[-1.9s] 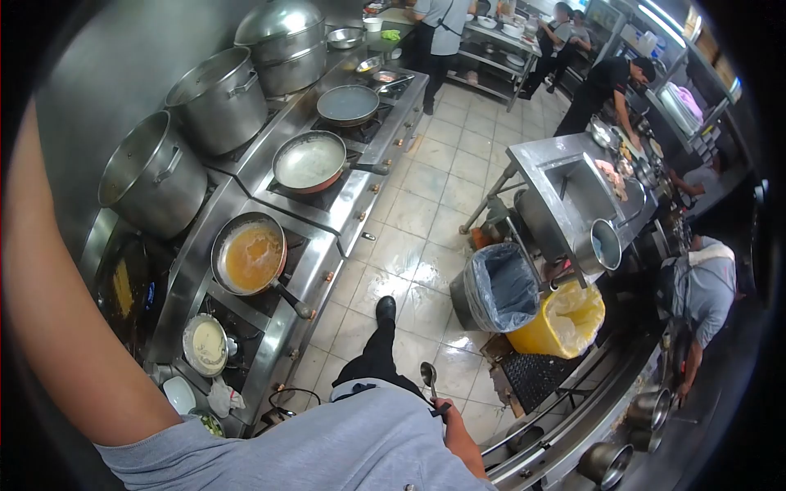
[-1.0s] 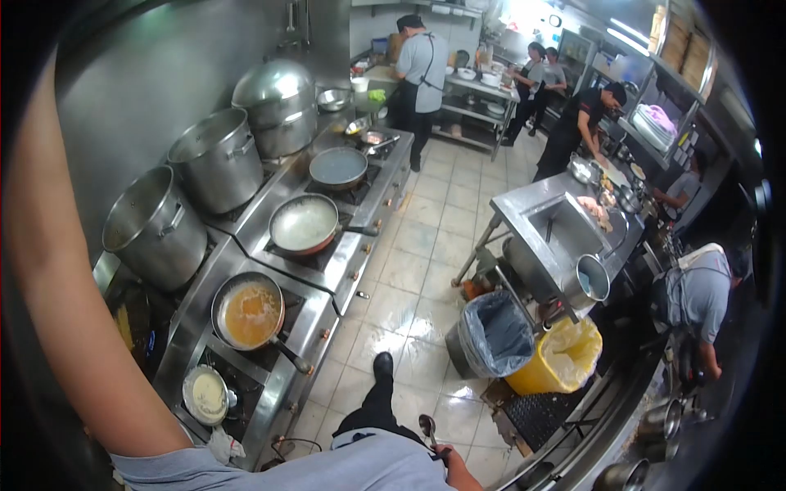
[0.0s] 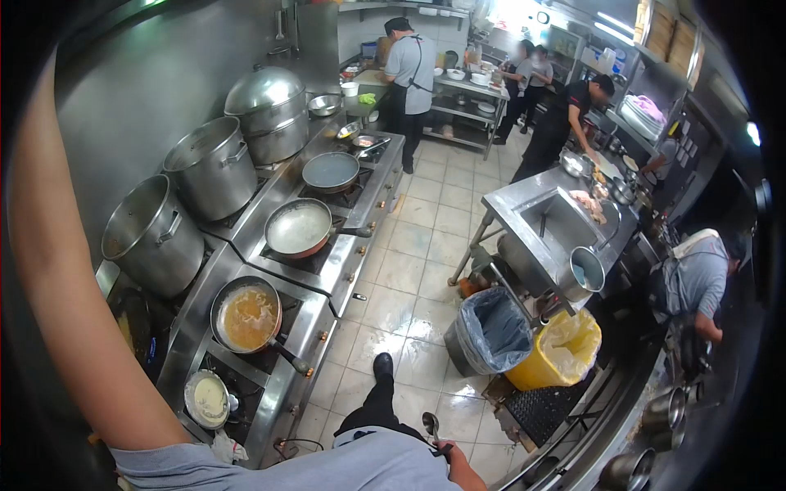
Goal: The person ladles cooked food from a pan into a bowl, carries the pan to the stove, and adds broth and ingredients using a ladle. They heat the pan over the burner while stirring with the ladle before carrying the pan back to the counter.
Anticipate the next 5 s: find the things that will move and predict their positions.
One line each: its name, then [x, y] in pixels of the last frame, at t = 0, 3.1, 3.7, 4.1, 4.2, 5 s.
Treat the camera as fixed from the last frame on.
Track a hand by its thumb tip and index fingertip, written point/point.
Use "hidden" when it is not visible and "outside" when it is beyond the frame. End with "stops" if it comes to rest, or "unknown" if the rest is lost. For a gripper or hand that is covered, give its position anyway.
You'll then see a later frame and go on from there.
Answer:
long metal ladle with wooden grip: [436, 439] [433, 433] [458, 404] [444, 354] [440, 344] [455, 368]
right hand: [429, 441]/[430, 448] [438, 443]/[437, 448] [469, 408]/[472, 415] [455, 366]/[461, 372] [453, 360]/[457, 363] [466, 376]/[474, 379]

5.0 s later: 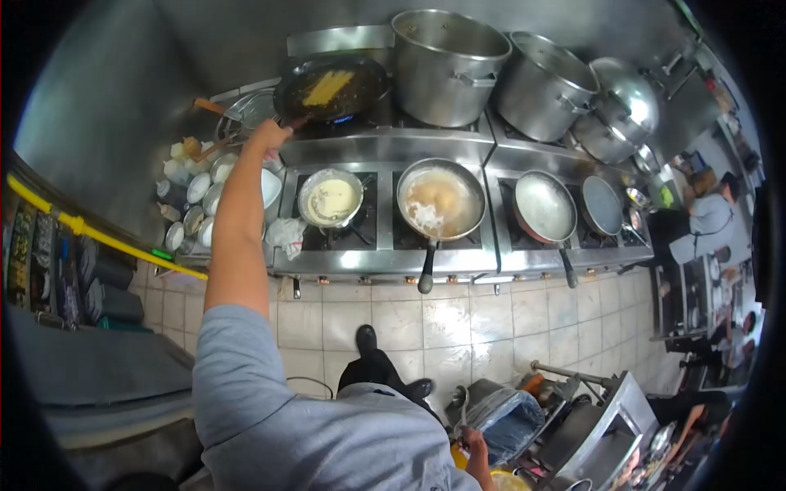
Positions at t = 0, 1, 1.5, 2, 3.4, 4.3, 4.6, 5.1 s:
frying pan with black handle and orange broth: [440, 199] [440, 199] [440, 199] [440, 199] [440, 199] [439, 199] [449, 191] [541, 201]
long metal ladle with wooden grip: [464, 416] [428, 389] [412, 396] [420, 381] [432, 418] [440, 424] [430, 431] [427, 432]
left hand: [291, 132]/[279, 142] [276, 136]/[262, 136] [275, 131]/[264, 140] [269, 125]/[259, 147] [363, 278]/[364, 277] [418, 268]/[414, 266] [410, 255]/[408, 252] [493, 260]/[491, 255]
right hand: [459, 429]/[456, 437] [420, 409]/[419, 407] [412, 412]/[408, 416] [418, 395]/[417, 403] [429, 438]/[428, 447] [427, 429]/[421, 439] [413, 435]/[406, 442] [418, 428]/[415, 434]

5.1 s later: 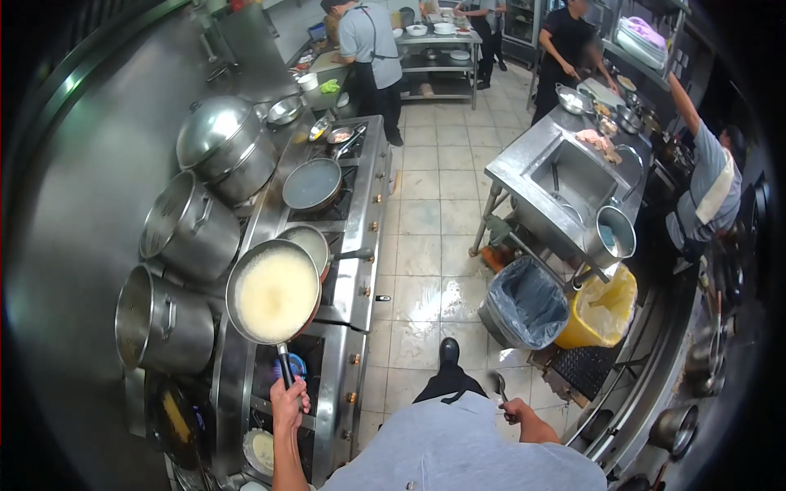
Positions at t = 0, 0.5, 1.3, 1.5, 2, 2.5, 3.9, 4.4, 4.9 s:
frying pan with black handle and orange broth: [274, 292] [347, 196] [420, 112] [430, 98] [435, 69] [439, 58] [444, 33] [447, 35] [444, 42]
long metal ladle with wooden grip: [505, 399] [488, 278] [478, 82] [474, 76] [458, 71] [450, 51] [462, 31] [464, 33] [461, 40]
left hand: [303, 382]/[299, 382] [374, 266]/[370, 266] [407, 144]/[404, 145] [420, 121]/[417, 122] [428, 84]/[426, 85] [431, 65]/[430, 67] [453, 43]/[451, 45] [459, 42]/[458, 43] [459, 47]/[457, 48]
right hand: [499, 407]/[503, 411] [486, 293]/[497, 304] [473, 101]/[474, 110] [472, 92]/[475, 100] [464, 77]/[469, 81] [459, 51]/[456, 57] [512, 85]/[513, 89] [498, 54]/[500, 57] [470, 32]/[470, 34]

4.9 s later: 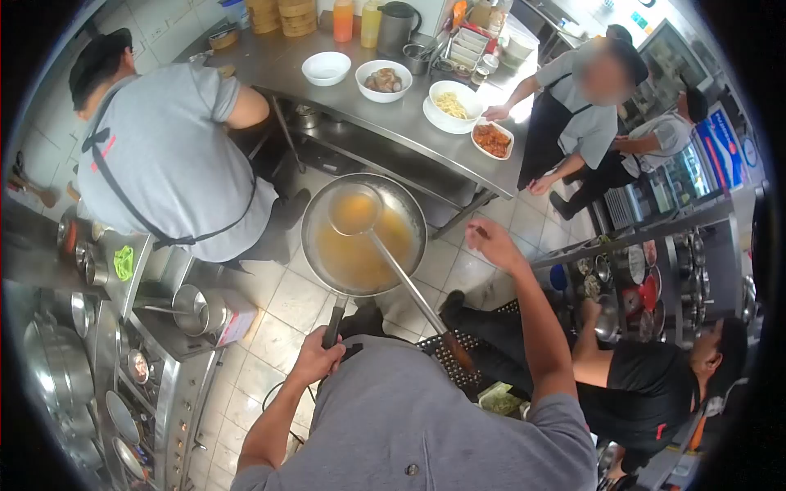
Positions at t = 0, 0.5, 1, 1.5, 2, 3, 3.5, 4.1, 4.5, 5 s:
frying pan with black handle and orange broth: [364, 234] [356, 207] [353, 196] [356, 198] [359, 193] [348, 216] [361, 218] [369, 215] stops
long metal ladle with wooden grip: [402, 277] [392, 240] [390, 219] [394, 214] [401, 222] [388, 244] [402, 254] [407, 252] [408, 259] [406, 260]
empty white bowl: [325, 69] [325, 69] [325, 69] [328, 70] [441, 88] [497, 130] [510, 126] [528, 129] [540, 127] [544, 135]
left hand: [345, 348]/[339, 343] [347, 316]/[342, 311] [359, 299]/[352, 296] [387, 283]/[379, 282] [370, 296]/[363, 292] [352, 327]/[345, 321] stops
right hand: [470, 231]/[469, 231] [450, 162]/[451, 165] [369, 105]/[378, 97] [328, 87]/[327, 89] [444, 124]/[447, 119] [498, 159]/[504, 157] [509, 159]/[513, 156] [524, 164]/[530, 163] [527, 170]/[532, 168] [526, 174]/[530, 172]

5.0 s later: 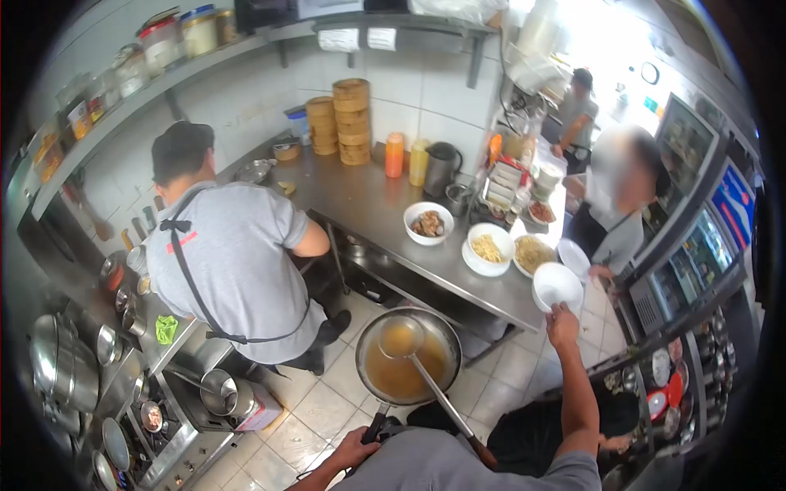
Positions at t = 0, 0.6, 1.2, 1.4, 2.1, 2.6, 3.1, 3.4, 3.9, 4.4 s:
frying pan with black handle and orange broth: [408, 356] [412, 357] [409, 353] [408, 348] [418, 329] [427, 325] [427, 311] [432, 308] [447, 314] [468, 342]
long metal ladle with wooden grip: [436, 392] [439, 395] [438, 389] [437, 382] [453, 375] [487, 361] [497, 336] [504, 324] [518, 341] [543, 383]
empty white bowl: [558, 288] [555, 303] [554, 300] [557, 290] [605, 222] [605, 222] [605, 222] [605, 222] hidden hidden
left hand: [380, 445]/[376, 440] [379, 444]/[376, 439] [377, 438]/[372, 432] [381, 439]/[377, 433] [385, 418]/[381, 412] [389, 414]/[385, 409] [396, 403]/[392, 398] [412, 403]/[407, 397] [451, 410]/[443, 406] [483, 432]/[477, 433]
right hand: [548, 314]/[552, 311] [543, 329]/[549, 328] [544, 329]/[548, 324] [549, 320]/[554, 312] [465, 405]/[458, 411] [491, 410]/[495, 406] [510, 392]/[517, 377] [526, 372]/[530, 358] [539, 375]/[543, 372] [560, 393]/[551, 402]

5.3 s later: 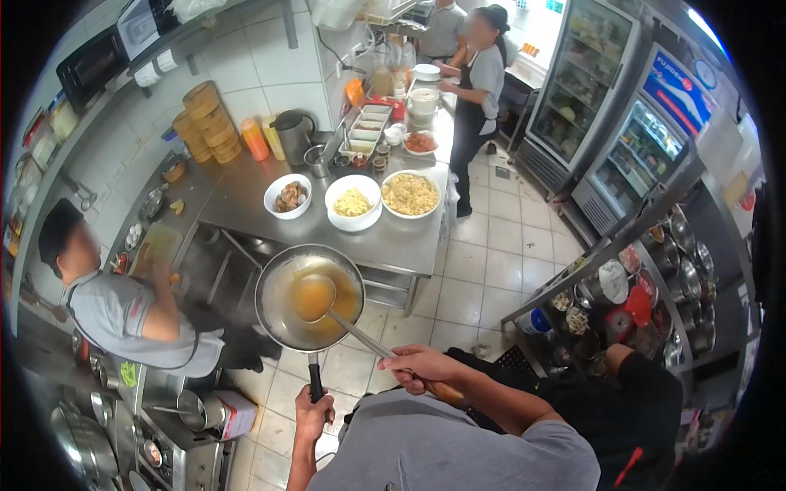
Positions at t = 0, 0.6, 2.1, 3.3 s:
frying pan with black handle and orange broth: [309, 297] [299, 309] [302, 339] [306, 354]
long metal ladle with wooden grip: [375, 346] [366, 350] [377, 355] [421, 334]
left hand: [331, 398]/[325, 392] [325, 403]/[321, 399] [321, 428]/[317, 423] [327, 440]/[323, 437]
right hand: [384, 362]/[392, 369] [397, 382]/[394, 377] [403, 388]/[405, 374] [437, 372]/[439, 353]

